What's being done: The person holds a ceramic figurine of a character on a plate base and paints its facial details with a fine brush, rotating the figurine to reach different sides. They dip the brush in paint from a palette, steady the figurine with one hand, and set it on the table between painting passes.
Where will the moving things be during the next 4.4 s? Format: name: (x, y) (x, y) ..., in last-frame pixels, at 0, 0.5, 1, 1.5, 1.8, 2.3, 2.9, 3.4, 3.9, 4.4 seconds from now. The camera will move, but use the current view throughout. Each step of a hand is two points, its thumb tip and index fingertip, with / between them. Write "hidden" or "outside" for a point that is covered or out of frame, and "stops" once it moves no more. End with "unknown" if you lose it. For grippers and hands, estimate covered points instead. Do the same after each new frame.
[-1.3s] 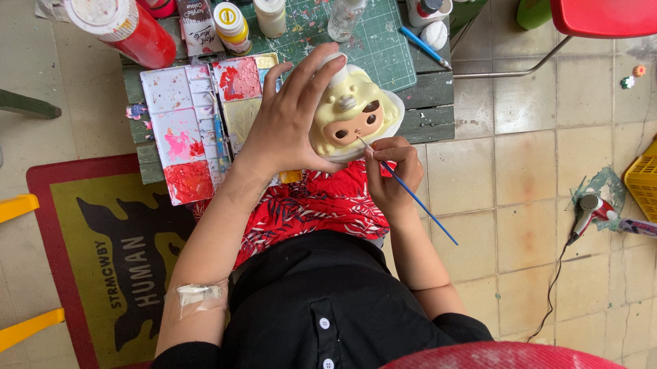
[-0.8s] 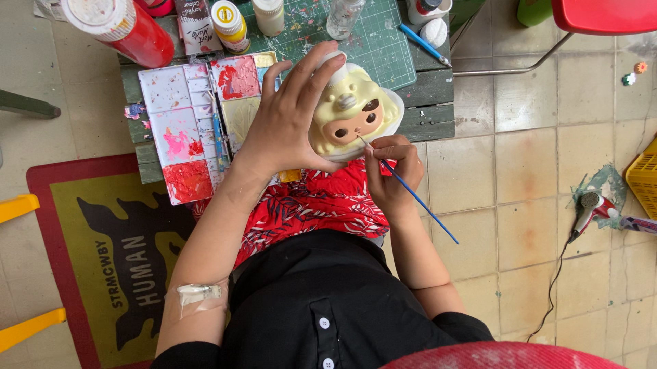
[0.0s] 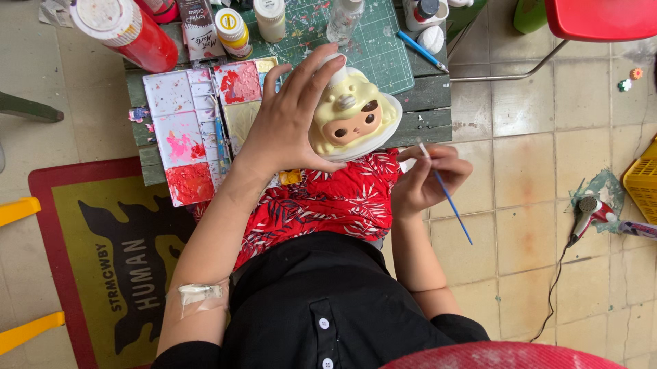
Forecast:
pale yellow ceramic figurine on white base: (353, 113) (357, 116) (361, 113) (375, 106) (372, 103) (359, 99) (350, 97) (343, 89) (338, 85) (338, 66)
fine blue paintbrush: (446, 193) (408, 173) (398, 165) (397, 164) (397, 162) (376, 168) (386, 178) (441, 186) (441, 156) outside
left hand: (338, 172)/(338, 62) (341, 175)/(350, 63) (349, 164)/(351, 60) (352, 149)/(375, 57) (347, 151)/(368, 58) (337, 152)/(342, 48) (334, 155)/(331, 45) (324, 148)/(323, 30) (321, 138)/(321, 21) (320, 128)/outside
right hand: (419, 152)/(433, 157) (392, 147)/(410, 128) (367, 147)/(401, 133) (366, 142)/(406, 134) (363, 144)/(403, 135) (347, 140)/(392, 132) (382, 144)/(398, 136) (436, 164)/(427, 149) (433, 143)/(427, 143) outside

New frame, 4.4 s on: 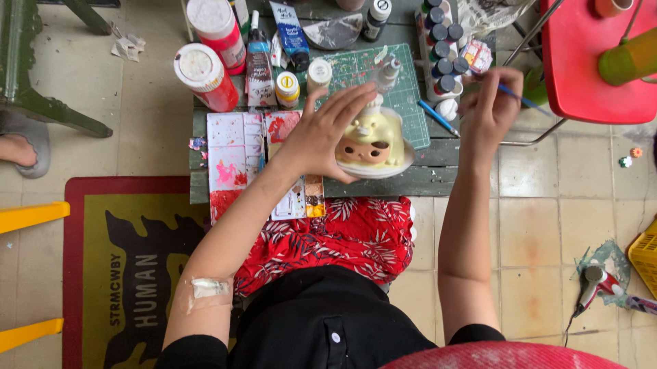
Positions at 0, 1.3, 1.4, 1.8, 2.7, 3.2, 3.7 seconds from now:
pale yellow ceramic figurine on white base: (374, 139) (363, 97) (363, 97) (365, 98) (368, 107) (367, 107) (369, 127)
fine blue paintbrush: (511, 94) outside outside outside hidden hidden outside
left hand: (351, 184)/(370, 93) (341, 149)/(361, 51) (340, 149)/(361, 51) (343, 151)/(363, 51) (345, 156)/(363, 60) (345, 156)/(363, 60) (347, 174)/(362, 80)
right hand: (493, 74)/(487, 77) outside outside outside outside outside outside

